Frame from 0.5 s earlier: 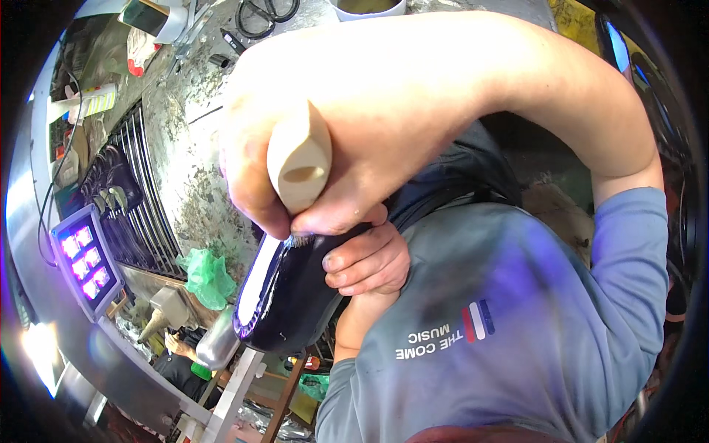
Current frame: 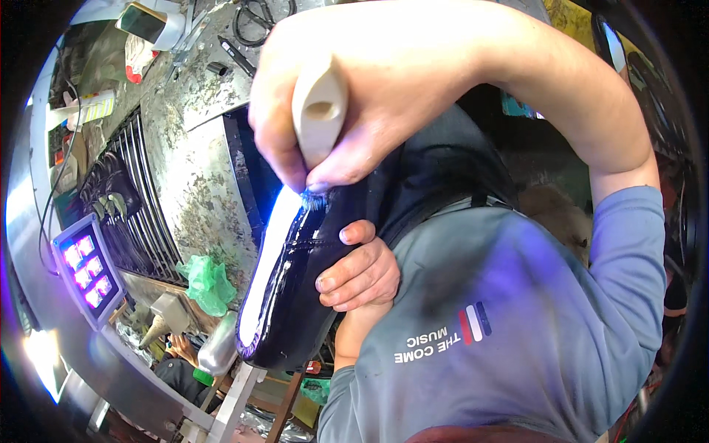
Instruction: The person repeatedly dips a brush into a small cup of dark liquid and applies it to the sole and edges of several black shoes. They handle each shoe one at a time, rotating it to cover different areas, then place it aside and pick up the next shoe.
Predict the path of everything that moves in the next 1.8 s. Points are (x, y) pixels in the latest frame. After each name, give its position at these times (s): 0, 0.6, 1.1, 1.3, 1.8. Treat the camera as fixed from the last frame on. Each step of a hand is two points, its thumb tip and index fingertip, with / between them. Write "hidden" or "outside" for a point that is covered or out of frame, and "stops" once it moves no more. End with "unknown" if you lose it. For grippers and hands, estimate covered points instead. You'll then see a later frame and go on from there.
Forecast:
black leather shoe: (301, 271) (193, 239) (139, 190) (140, 172) hidden
paintbrush with cream handle: (318, 131) (381, 56) (430, 16) (414, 11) (562, 17)
left hand: (330, 256)/(342, 230) (180, 251)/(184, 234) (131, 190)/(119, 203) (131, 179)/(120, 190) (137, 197)/(128, 198)
right hand: (327, 208)/(299, 185) (403, 87)/(359, 60) (442, 32)/(424, 14) (420, 26)/(403, 10) outside

